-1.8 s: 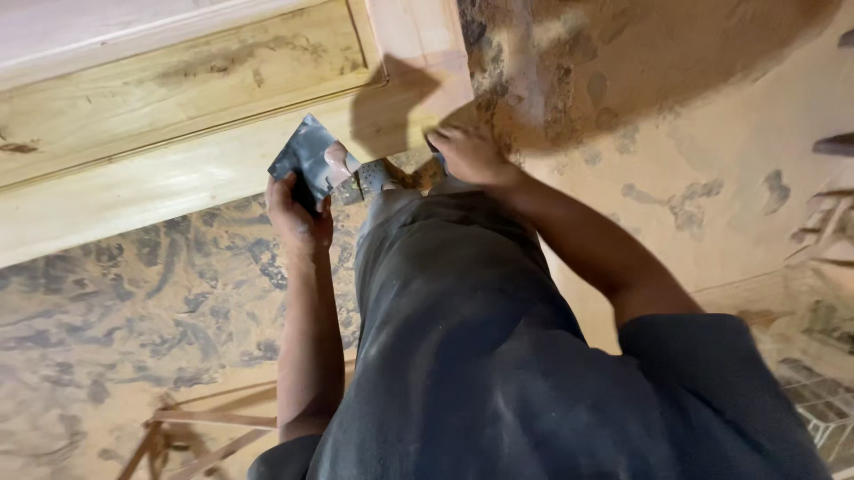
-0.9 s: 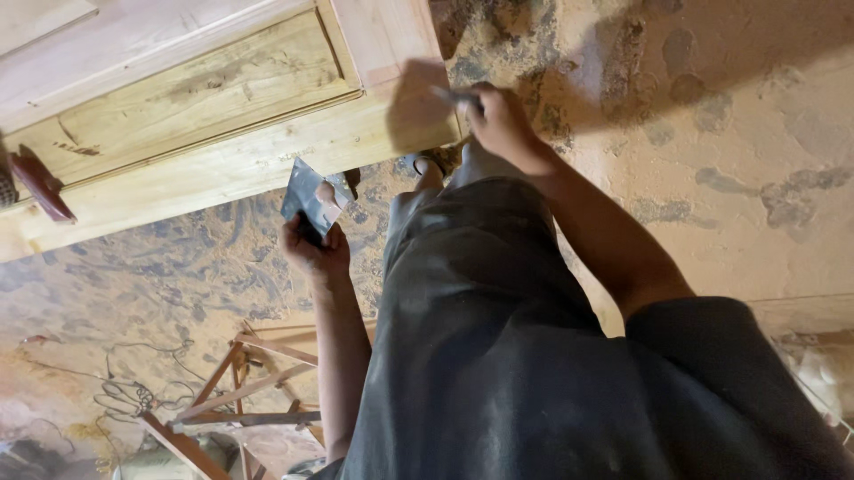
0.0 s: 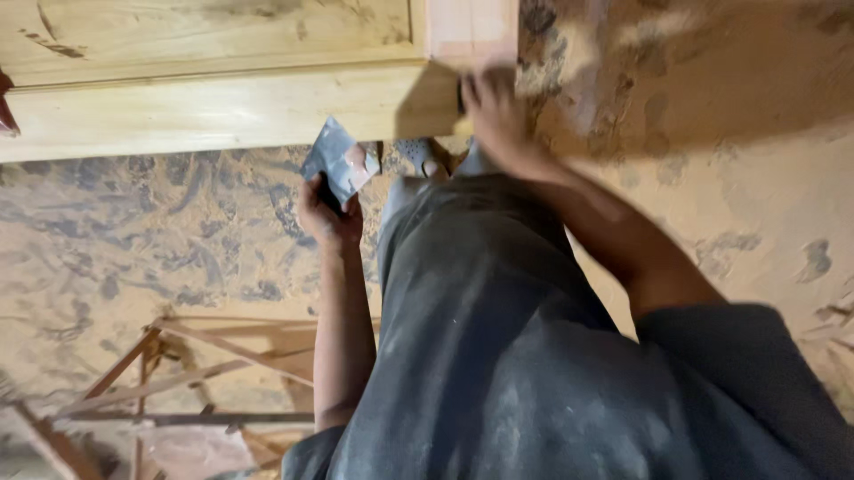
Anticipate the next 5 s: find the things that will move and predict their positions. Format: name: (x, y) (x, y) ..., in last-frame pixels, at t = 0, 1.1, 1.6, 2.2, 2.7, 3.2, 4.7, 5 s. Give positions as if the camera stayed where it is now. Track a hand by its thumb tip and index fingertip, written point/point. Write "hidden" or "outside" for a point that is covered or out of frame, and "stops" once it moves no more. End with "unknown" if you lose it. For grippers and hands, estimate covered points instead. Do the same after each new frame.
wide metal scraper plate with putty: (338, 163) (372, 139) (467, 158) (466, 159) outside outside outside outside
small dark putty scraper: (467, 93) (570, 8) outside outside outside outside outside outside
left hand: (312, 177)/(322, 179) (351, 155)/(354, 149) (458, 183)/(465, 175) (457, 185)/(452, 169) outside outside outside outside
right hand: (487, 90)/(472, 62) (571, 13)/(576, 24) outside outside outside outside outside outside

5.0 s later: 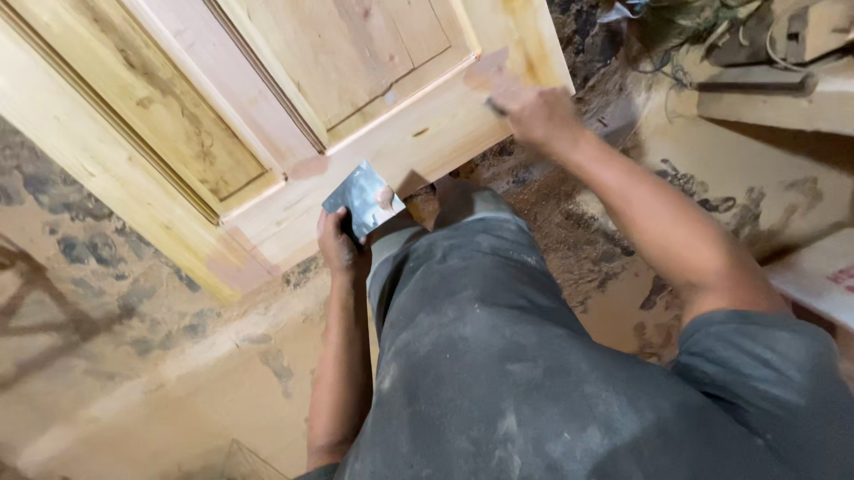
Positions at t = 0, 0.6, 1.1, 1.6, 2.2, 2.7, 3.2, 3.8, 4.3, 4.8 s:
wide metal scraper plate with putty: (363, 201) (385, 191) (381, 204) (378, 184) (372, 182) (394, 181) (381, 189) (376, 178) (430, 126) (504, 111)
small dark putty scraper: (499, 103) (491, 76) (501, 81) (495, 94) (491, 110) (517, 136) (524, 123) (456, 155) (512, 97) (636, 4)
left hand: (340, 208)/(343, 195) (364, 201)/(366, 187) (360, 216)/(361, 202) (355, 190)/(358, 176) (348, 189)/(352, 171) (370, 188)/(375, 173) (358, 193)/(363, 181) (354, 182)/(360, 172) (397, 122)/(406, 124) (481, 122)/(487, 119)
right hand: (505, 100)/(506, 105) (487, 68)/(476, 68) (503, 77)/(503, 78) (497, 86)/(487, 84) (493, 101)/(471, 96) (524, 129)/(514, 111) (511, 127)/(495, 104) (465, 163)/(452, 148) (510, 99)/(509, 82) outside

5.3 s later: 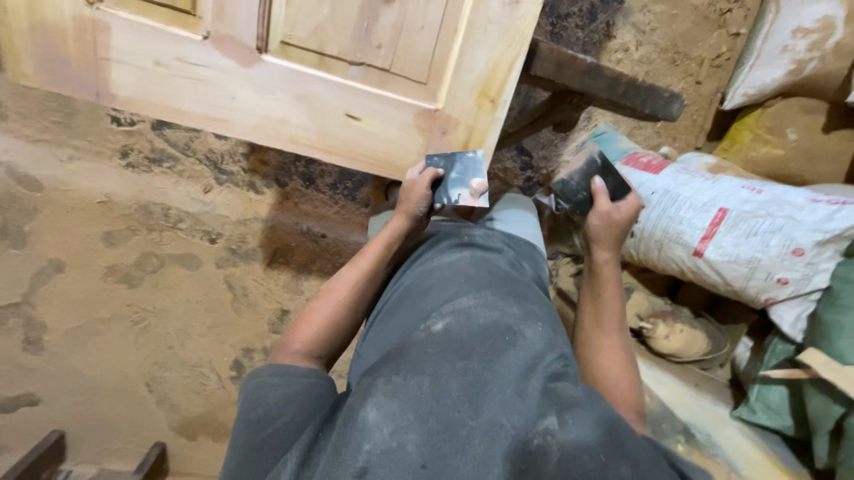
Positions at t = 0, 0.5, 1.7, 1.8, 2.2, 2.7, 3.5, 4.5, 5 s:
wide metal scraper plate with putty: (456, 179) (571, 130) outside outside outside (575, 24) (522, 40) outside outside
small dark putty scraper: (588, 180) (702, 168) outside outside outside outside outside outside outside
left hand: (439, 172)/(445, 172) (555, 116)/(562, 114) outside outside outside (579, 47)/(572, 49) (518, 65)/(511, 61) (506, 3)/(497, 1) outside
right hand: (595, 179)/(603, 171) (708, 161)/(712, 150) outside outside outside outside outside outside outside

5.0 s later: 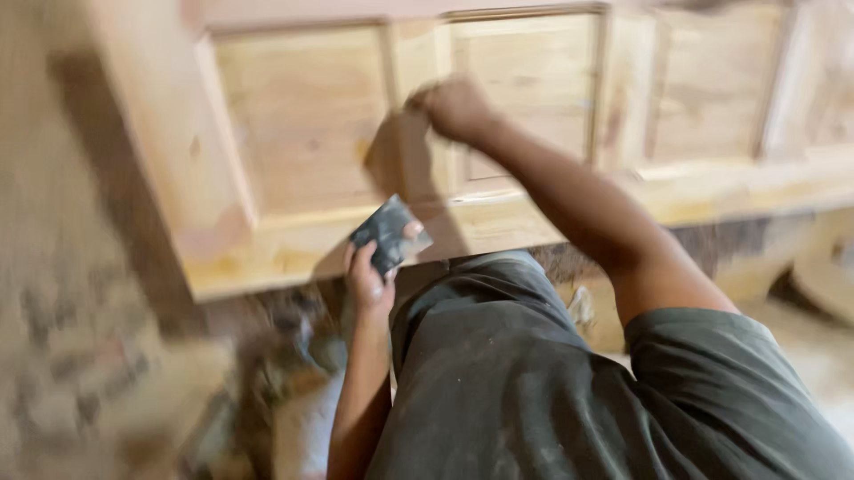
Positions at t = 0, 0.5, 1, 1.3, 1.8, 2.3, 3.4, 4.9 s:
wide metal scraper plate with putty: (391, 235) (440, 204) (658, 190) (662, 234) (668, 248) (783, 242) outside outside
small dark putty scraper: (418, 103) (618, 124) (760, 236) (706, 281) (833, 337) outside outside outside
left hand: (369, 243)/(369, 231) (424, 202)/(427, 192) (641, 187)/(646, 175) (651, 229)/(668, 214) (659, 251)/(666, 227) (780, 236)/(784, 224) outside outside
right hand: (425, 112)/(406, 107) (624, 128)/(613, 110) (750, 249)/(770, 224) (694, 313)/(715, 282) (820, 348)/(844, 331) outside outside outside

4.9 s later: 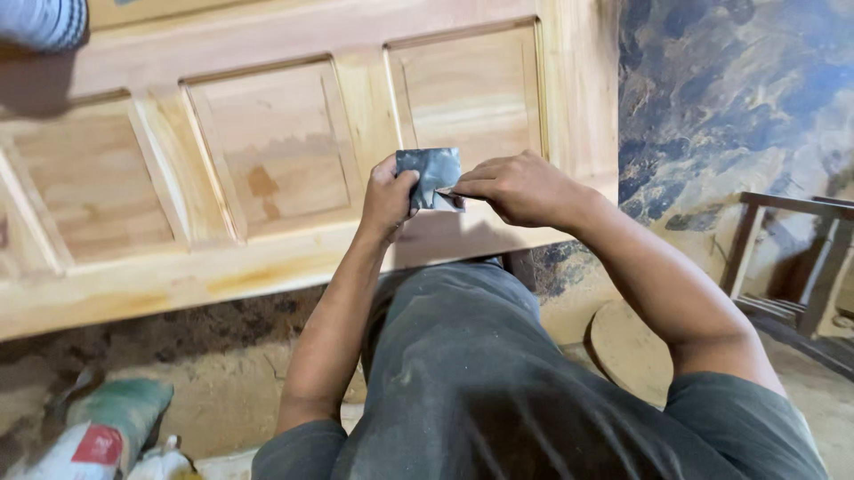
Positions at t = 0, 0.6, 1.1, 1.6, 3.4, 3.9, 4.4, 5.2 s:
wide metal scraper plate with putty: (430, 180) outside (347, 75) (362, 99) (391, 114) (380, 120) (382, 114) (384, 93)
small dark putty scraper: (456, 192) hidden hidden hidden hidden hidden outside (571, 48)
left hand: (415, 170)/(425, 167) outside (328, 81)/(327, 70) (344, 103)/(344, 90) (372, 113)/(378, 104) (362, 118)/(370, 107) (363, 112)/(373, 101) (366, 91)/(372, 80)
right hand: (489, 189)/(453, 191) outside outside unknown

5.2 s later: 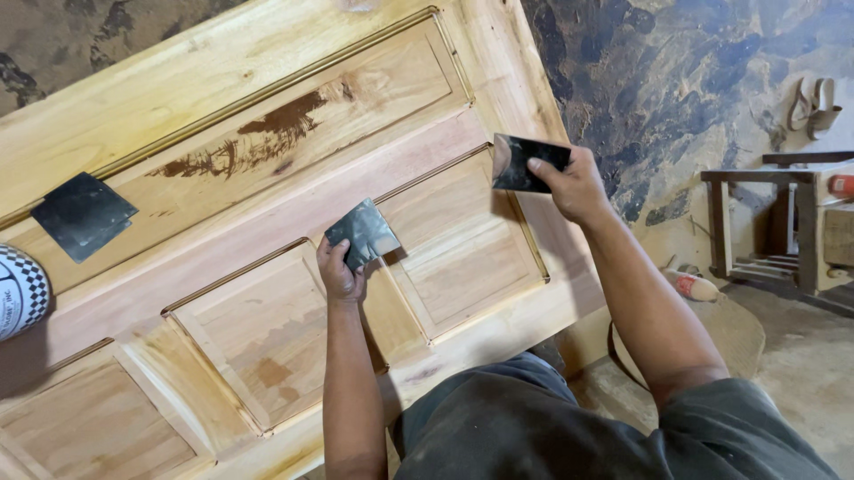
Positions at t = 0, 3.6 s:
small dark putty scraper: (530, 164) (454, 38)
right hand: (531, 163)/(524, 157) (462, 28)/(458, 28)

